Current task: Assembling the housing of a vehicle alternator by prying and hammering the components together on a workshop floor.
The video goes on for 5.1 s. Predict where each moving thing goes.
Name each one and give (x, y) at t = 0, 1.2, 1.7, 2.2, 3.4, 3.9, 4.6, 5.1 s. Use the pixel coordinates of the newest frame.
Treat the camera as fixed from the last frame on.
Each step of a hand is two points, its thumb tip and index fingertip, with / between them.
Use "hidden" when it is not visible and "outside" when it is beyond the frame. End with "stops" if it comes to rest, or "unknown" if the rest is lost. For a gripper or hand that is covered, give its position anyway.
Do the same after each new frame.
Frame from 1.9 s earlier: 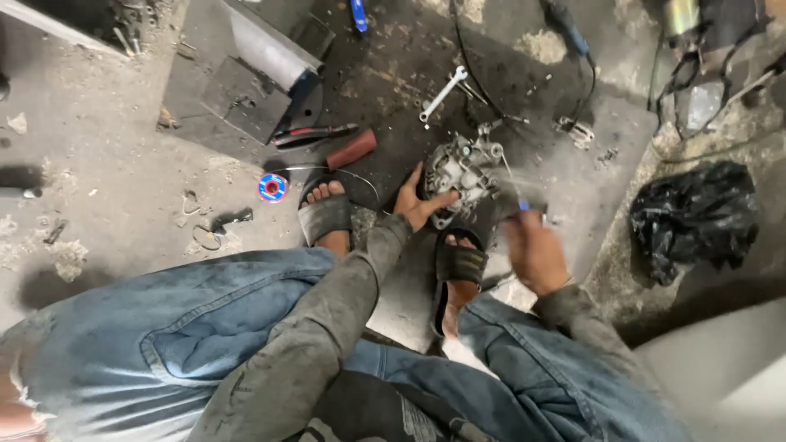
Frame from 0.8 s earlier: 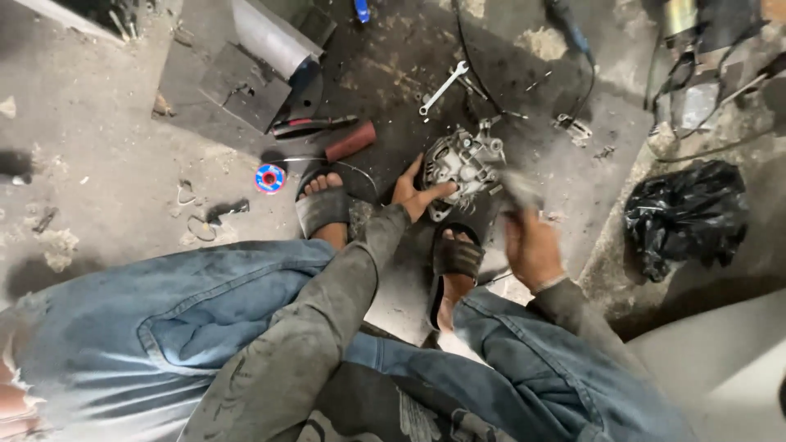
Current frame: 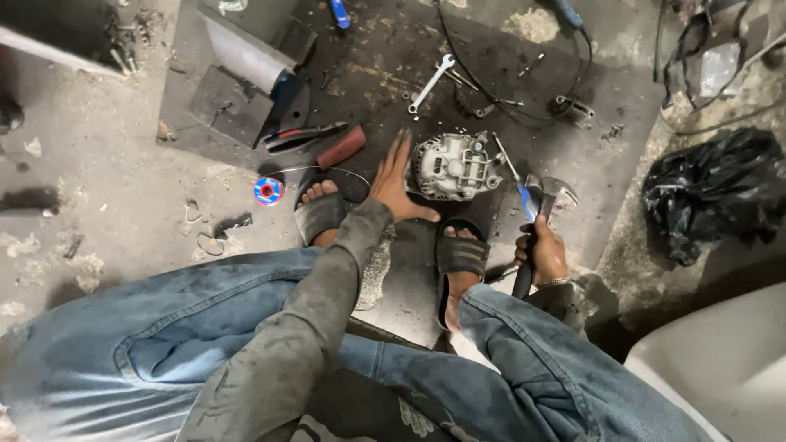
silver vehicle alternator: (452, 167) (468, 119) (481, 118) (477, 115) (470, 120) (460, 177) (463, 169) (464, 171)
claw hammer: (538, 227) (537, 159) (526, 153) (531, 153) (526, 133) (516, 185) (525, 179) (528, 180)
coiled wire pin: hidden hidden (467, 93) (468, 91) (454, 78) (446, 124) (457, 109) (454, 112)
left hand: (438, 213)/(410, 130) (454, 107)/(429, 89) (472, 123)/(447, 97) (473, 121)/(448, 92) (465, 159)/(433, 85) (475, 188)/(432, 159) (475, 160)/(434, 153) (468, 159)/(427, 151)
right hand: (545, 215)/(525, 230) (531, 156)/(519, 152) (520, 149)/(509, 145) (526, 149)/(511, 149) (508, 123)/(511, 140) (492, 185)/(503, 195) (495, 175)/(506, 182) (502, 181)/(511, 189)

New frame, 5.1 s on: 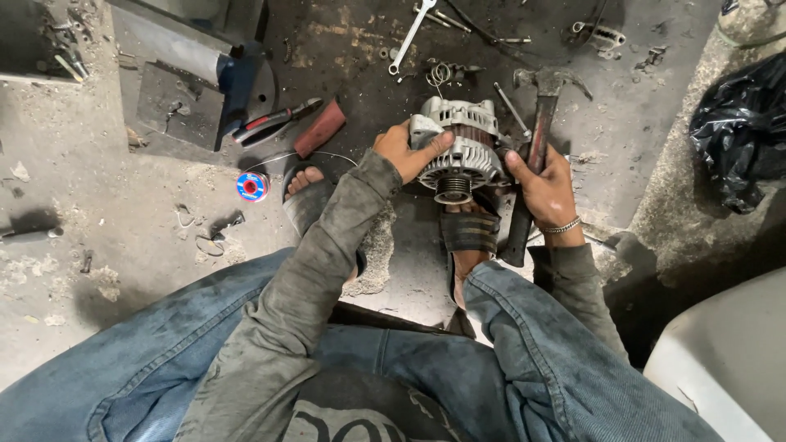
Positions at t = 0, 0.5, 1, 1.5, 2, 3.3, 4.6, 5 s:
claw hammer: (537, 151) (560, 152) (514, 170) (542, 178) (554, 167) (531, 172) (553, 197) (539, 202)
right hand: (504, 154)/(516, 164) (537, 143)/(536, 160) (508, 159)/(501, 198) (544, 155)/(532, 189) (563, 150)/(541, 177) (531, 156)/(520, 193) (541, 181)/(533, 207) (534, 187)/(525, 208)

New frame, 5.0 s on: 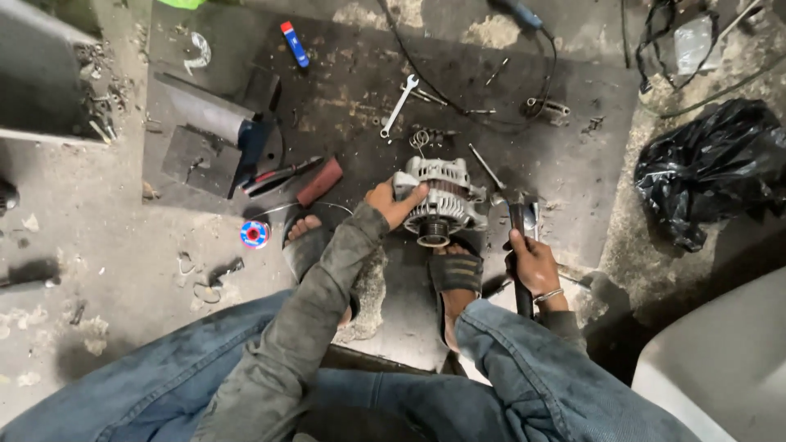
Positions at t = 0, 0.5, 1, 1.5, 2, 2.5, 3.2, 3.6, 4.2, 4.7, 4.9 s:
silver vehicle alternator: (437, 199) (437, 195) (443, 209) (486, 181) (489, 179) (484, 183) (484, 182) (482, 184) (459, 179) (450, 173) (459, 174)
claw hammer: (519, 246) (519, 220) (519, 220) hidden hidden hidden hidden hidden hidden hidden hidden
coiled wire pin: (420, 139) (420, 137) (435, 151) (477, 141) (485, 145) (480, 133) (480, 132) (476, 134) hidden hidden hidden
left hand: (432, 185)/(397, 180) (430, 187)/(397, 180) (422, 199)/(411, 185) (449, 201)/(448, 156) (457, 204)/(453, 156) (456, 200)/(450, 157) (457, 202)/(449, 159) (455, 203)/(445, 162) (432, 208)/(420, 161) (436, 210)/(407, 165) (446, 218)/(407, 166)
right hand: (514, 232)/(507, 252) (444, 241)/(474, 183) (460, 247)/(475, 207) (504, 204)/(519, 187) (491, 197)/(520, 182) (494, 199)/(517, 184) (495, 197)/(517, 178) (492, 200)/(513, 182) (482, 190)/(495, 174) (470, 170)/(483, 155) (487, 189)/(492, 154)

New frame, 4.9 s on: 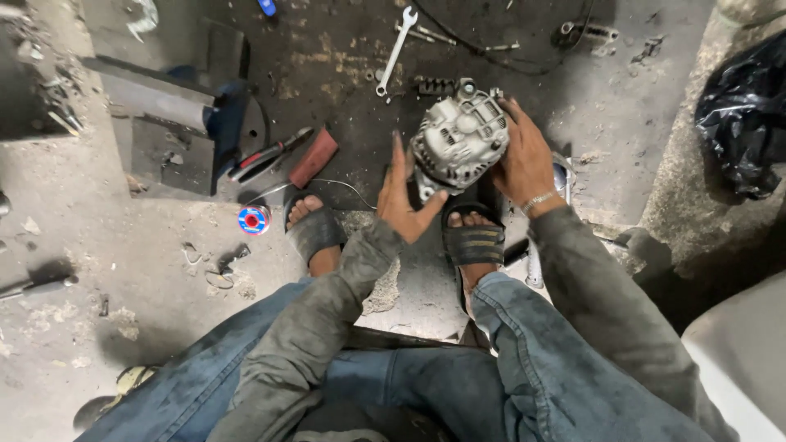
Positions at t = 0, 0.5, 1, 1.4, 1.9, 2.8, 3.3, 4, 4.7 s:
silver vehicle alternator: (459, 140) (451, 135) (462, 117) (459, 118) (455, 112) (459, 98) (463, 100) (462, 116) (447, 116)
claw hammer: hidden (531, 204) (557, 228) (553, 233) (557, 222) (569, 197) (568, 194) (563, 203) (561, 216)
left hand: (446, 194)/(396, 138) (444, 184)/(394, 127) (470, 166)/(415, 122) (484, 150)/(403, 107) (489, 147)/(406, 118) (496, 137)/(417, 109) (496, 140)/(419, 107) (496, 144)/(411, 115) (479, 148)/(398, 116)
right hand: (495, 152)/(497, 112) (517, 216)/(537, 211) (553, 222)/(551, 231) (556, 228)/(547, 235) (557, 209)/(553, 220) (558, 195)/(559, 203) (556, 191)/(562, 199) (549, 201)/(556, 205) (560, 202)/(556, 215)

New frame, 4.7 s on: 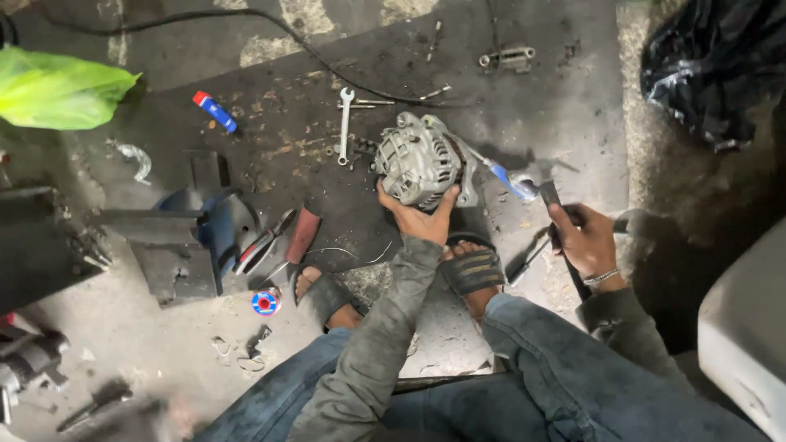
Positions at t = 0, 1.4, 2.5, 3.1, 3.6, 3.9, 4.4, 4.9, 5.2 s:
silver vehicle alternator: (420, 163) (393, 220) (399, 209) (400, 211) (400, 208) (398, 209) (403, 206) (406, 196) (407, 192)
claw hammer: (559, 219) (518, 226) stops
coiled wire pin: hidden (357, 257) hidden hidden hidden hidden hidden (359, 231) (364, 218)
left hand: (457, 184)/(377, 176) (380, 280)/(351, 205) (393, 240)/(349, 195) (394, 243)/(349, 194) (396, 240)/(352, 194) (395, 238)/(351, 194) (397, 236)/(356, 195) (372, 232)/(360, 214) (376, 224)/(369, 207)
right hand: (552, 206)/(554, 219) (419, 250)/(412, 204) (432, 179)/(445, 195) (451, 170)/(444, 212) (441, 175)/(445, 196) (426, 195)/(434, 197) (461, 177)/(458, 222) (460, 167)/(457, 197) (463, 166)/(459, 189)

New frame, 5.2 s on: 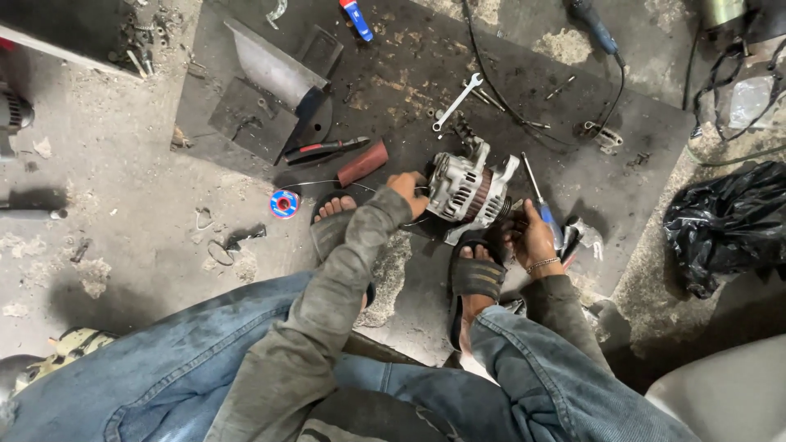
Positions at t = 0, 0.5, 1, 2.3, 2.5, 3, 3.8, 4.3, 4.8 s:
silver vehicle alternator: (469, 192) (466, 195) (468, 192) (477, 208) (486, 205) (484, 202) (477, 201) (472, 209) (472, 209)
coiled wire pin: (420, 189) (389, 178) (351, 164) (351, 164) (351, 164) (351, 164) (351, 164) (351, 164) hidden
long steel bolt: hidden hidden hidden hidden hidden (530, 219) (558, 207) (569, 145) hidden
left hand: (426, 200)/(427, 185) (421, 192)/(421, 188) (488, 234)/(437, 159) (476, 238)/(458, 174) (495, 239)/(487, 190) (489, 232)/(502, 189) (480, 224)/(487, 200) (484, 154)/(481, 148) (476, 111)/(479, 105)
right hand: (532, 197)/(513, 215) (530, 203)/(515, 217) (507, 191)/(507, 195) (516, 191)/(529, 179) (515, 185)/(519, 178) (518, 223)/(526, 217) (545, 210)/(558, 198) (559, 150)/(569, 142) (557, 135)/(561, 126)

